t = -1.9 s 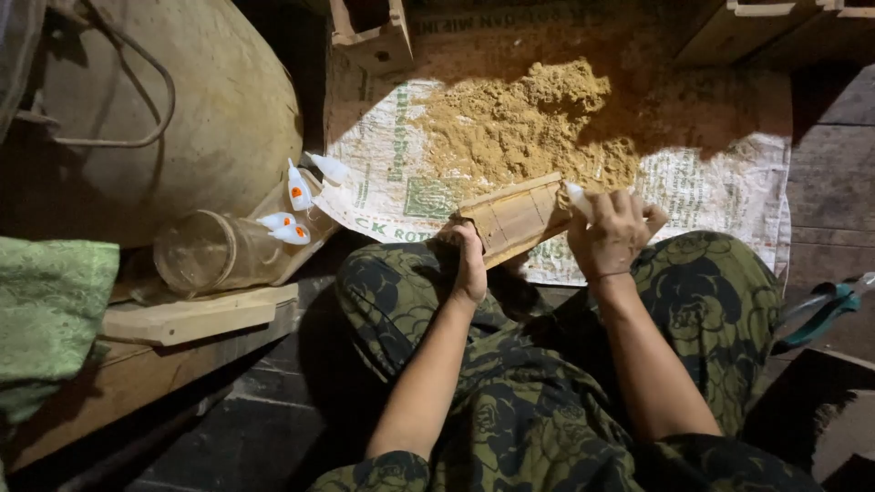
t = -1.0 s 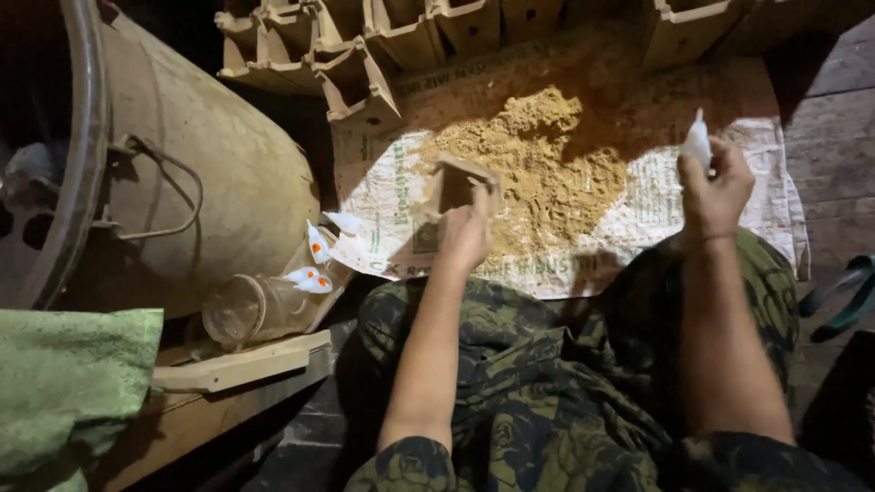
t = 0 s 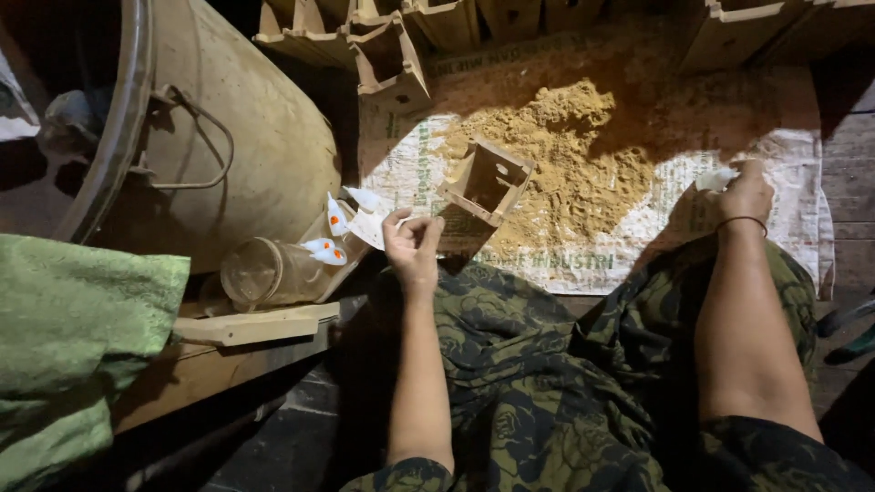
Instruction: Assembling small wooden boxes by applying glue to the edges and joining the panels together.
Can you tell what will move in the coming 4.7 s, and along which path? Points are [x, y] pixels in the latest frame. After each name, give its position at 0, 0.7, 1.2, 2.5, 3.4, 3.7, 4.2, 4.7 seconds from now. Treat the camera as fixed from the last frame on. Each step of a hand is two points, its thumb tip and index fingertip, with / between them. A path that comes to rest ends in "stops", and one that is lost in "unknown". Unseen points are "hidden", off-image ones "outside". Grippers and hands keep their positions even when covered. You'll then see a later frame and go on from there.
small wooden box: [484, 189] [484, 189] [484, 189] [523, 215] [548, 177] [547, 169] [540, 180] [554, 186]
white glue bottle: [715, 180] [734, 177] stops
left hand: [440, 222]/[412, 213] [458, 221]/[437, 203] [415, 200]/[431, 223] [504, 187]/[525, 176] [573, 196]/[557, 117] [552, 202]/[533, 102] [542, 215]/[546, 127] [535, 225]/[559, 137]
right hand: [706, 191]/[733, 166] [745, 165]/[791, 157] [775, 164]/[816, 158] [618, 191]/[621, 178] [619, 199]/[610, 197] [612, 197]/[614, 203] [603, 193]/[605, 190] [584, 209]/[585, 210]

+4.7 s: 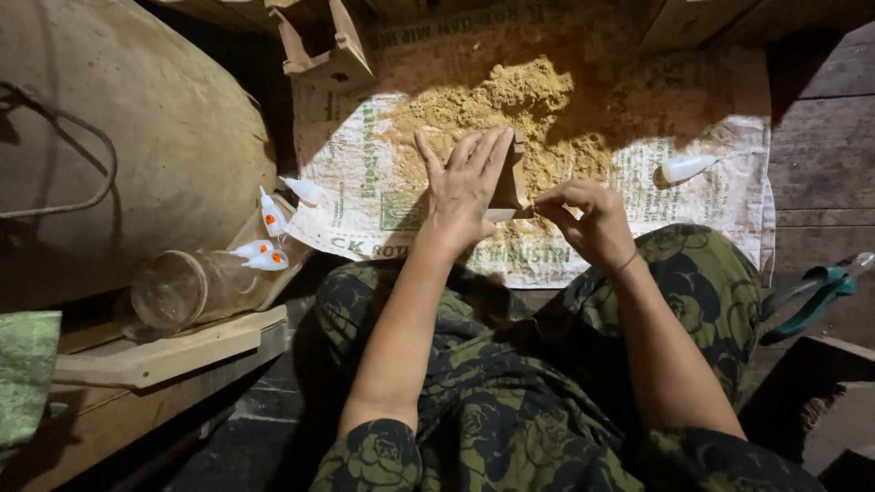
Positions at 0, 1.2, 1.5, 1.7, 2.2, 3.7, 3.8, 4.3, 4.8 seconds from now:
small wooden box: [506, 184] [512, 184] [506, 182] [504, 179] [507, 184] [518, 182] [518, 182] [484, 198] [491, 207]
left hand: [487, 225]/[510, 132] [511, 216]/[516, 133] [489, 221]/[504, 132] [494, 222]/[501, 131] [496, 223]/[511, 131] [493, 238]/[498, 126] [459, 216]/[466, 128] [465, 206]/[448, 158] [483, 255]/[449, 166]
right hand: [537, 208]/[538, 210] [568, 208]/[551, 214] [558, 221]/[530, 206] [564, 207]/[526, 197] [571, 197]/[567, 191] [556, 151]/[560, 144] [559, 151]/[561, 142] [554, 182]/[560, 168] [552, 190]/[550, 187]

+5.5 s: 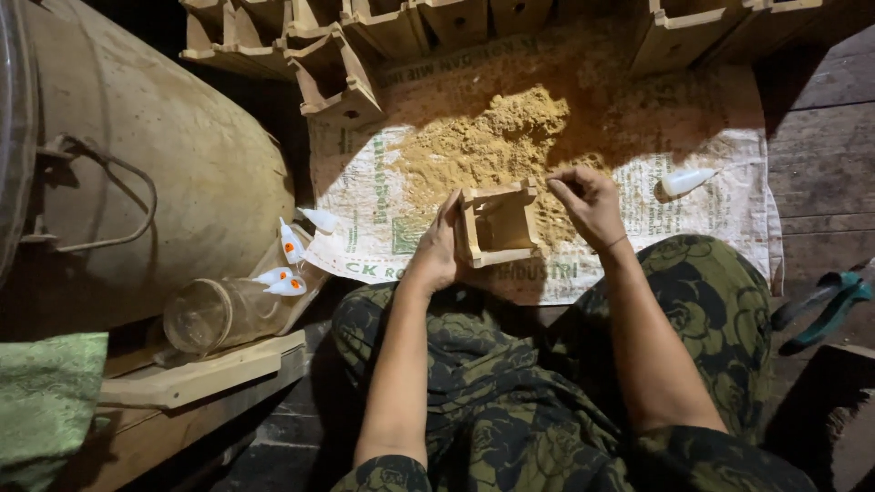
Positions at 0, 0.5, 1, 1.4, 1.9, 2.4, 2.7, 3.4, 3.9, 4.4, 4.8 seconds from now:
small wooden box: [498, 227] [501, 224] [503, 227] [511, 226] [517, 230] [512, 235] [512, 236] [503, 237] [496, 238] [514, 231] [516, 224]
left hand: [481, 265]/[456, 188] [481, 261]/[458, 192] [461, 264]/[460, 188] [451, 264]/[468, 189] [465, 262]/[479, 190] [474, 258]/[487, 194] [475, 258]/[492, 195] [468, 263]/[485, 196] [487, 270]/[484, 198] [471, 260]/[478, 193] [467, 256]/[476, 190]
right hand: [546, 182]/[545, 178] [539, 188]/[543, 176] [534, 182]/[538, 163] [552, 202]/[553, 193] [566, 179]/[571, 183] [524, 204]/[522, 205] [525, 202]/[514, 203] [519, 222]/[511, 215] [516, 225]/[501, 201] [556, 199]/[542, 191] [560, 229]/[562, 223]

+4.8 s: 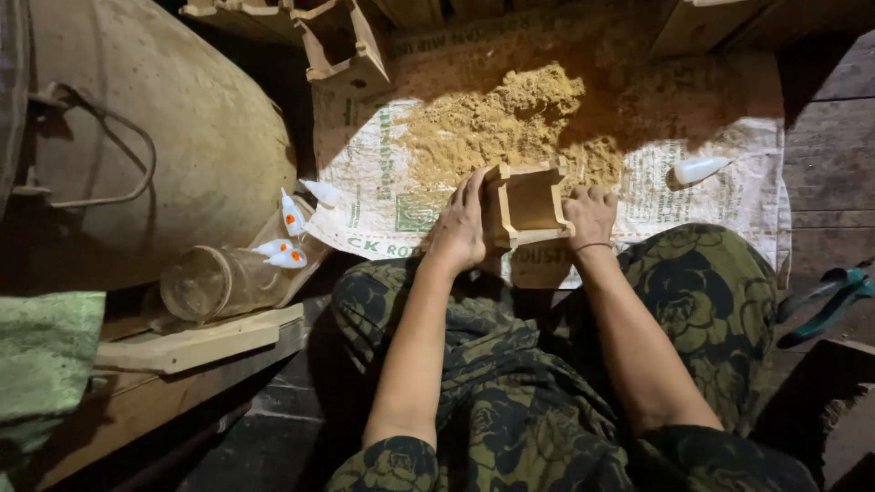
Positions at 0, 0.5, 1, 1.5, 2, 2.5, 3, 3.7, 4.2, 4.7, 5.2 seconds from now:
white glue bottle: [699, 169] [699, 169] [699, 169] [699, 169] [699, 169] [690, 168] [688, 145] [594, 183] [588, 185] stops
right hand: [565, 215]/[567, 209] [545, 218]/[544, 216] [521, 237]/[526, 237] [510, 230]/[514, 219] [585, 167]/[578, 170] [703, 151]/[745, 159] [666, 149]/[685, 146] [588, 190]/[597, 173] [585, 187]/[593, 177] stops

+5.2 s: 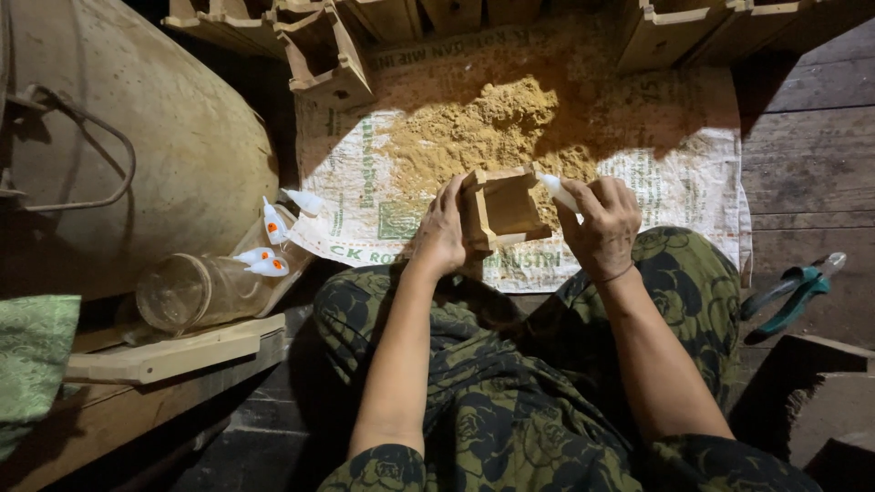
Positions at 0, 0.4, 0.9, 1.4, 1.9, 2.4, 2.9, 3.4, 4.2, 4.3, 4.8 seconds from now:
white glue bottle: [561, 191] [563, 191] [551, 187] [517, 186] [519, 186] [550, 239] [527, 252] [523, 252] [528, 254] [524, 253] [558, 243]
right hand: [558, 191]/[563, 186] [562, 192]/[566, 187] [549, 188]/[556, 177] [516, 189]/[522, 175] [524, 189]/[526, 178] [550, 243]/[559, 230] [526, 255]/[536, 241] [528, 251]/[534, 243] [530, 254]/[534, 245] [529, 254]/[535, 245] [557, 240]/[565, 235]

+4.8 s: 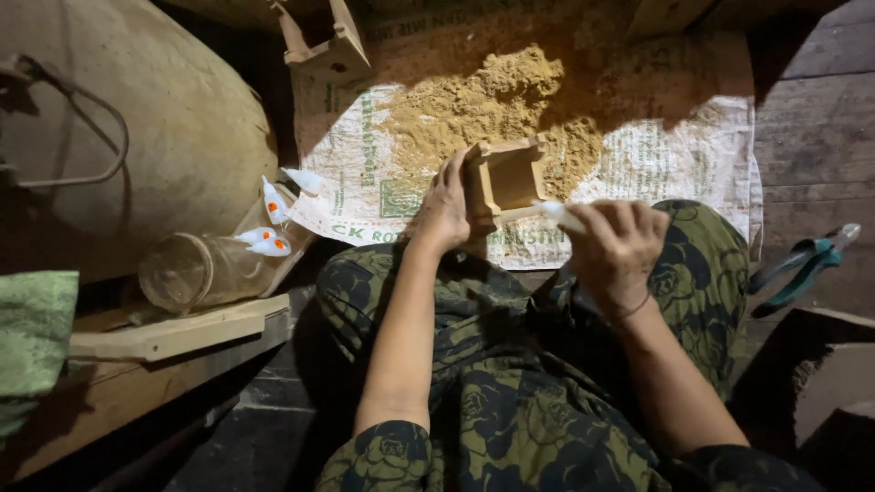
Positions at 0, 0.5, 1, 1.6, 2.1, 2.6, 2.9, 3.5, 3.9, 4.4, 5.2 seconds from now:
small wooden box: [506, 182] [503, 183] [504, 184] [505, 183] [504, 183] [501, 183] [447, 180] [408, 162] [395, 69] [366, 30] outside
white glue bottle: [563, 216] [586, 212] [579, 215] [579, 213] [577, 212] [624, 184] [620, 175] [623, 173] [613, 175] [607, 178] [599, 179]
left hand: [460, 227]/[464, 152] [456, 231]/[460, 153] [455, 230]/[459, 159] [459, 227]/[461, 155] [460, 229]/[459, 158] [466, 227]/[459, 151] [461, 220]/[409, 160] [438, 192]/[383, 154] [397, 116]/[424, 106] [424, 30]/[390, 69] [419, 31]/[396, 28]
right hand: [562, 214]/[570, 209] [588, 212]/[594, 208] [582, 211]/[584, 212] [589, 217]/[587, 210] [590, 216]/[585, 208] [613, 189]/[634, 175] [614, 186]/[629, 172] [614, 184]/[629, 166] [603, 190]/[619, 177] [598, 190]/[608, 179] [590, 190]/[601, 180]

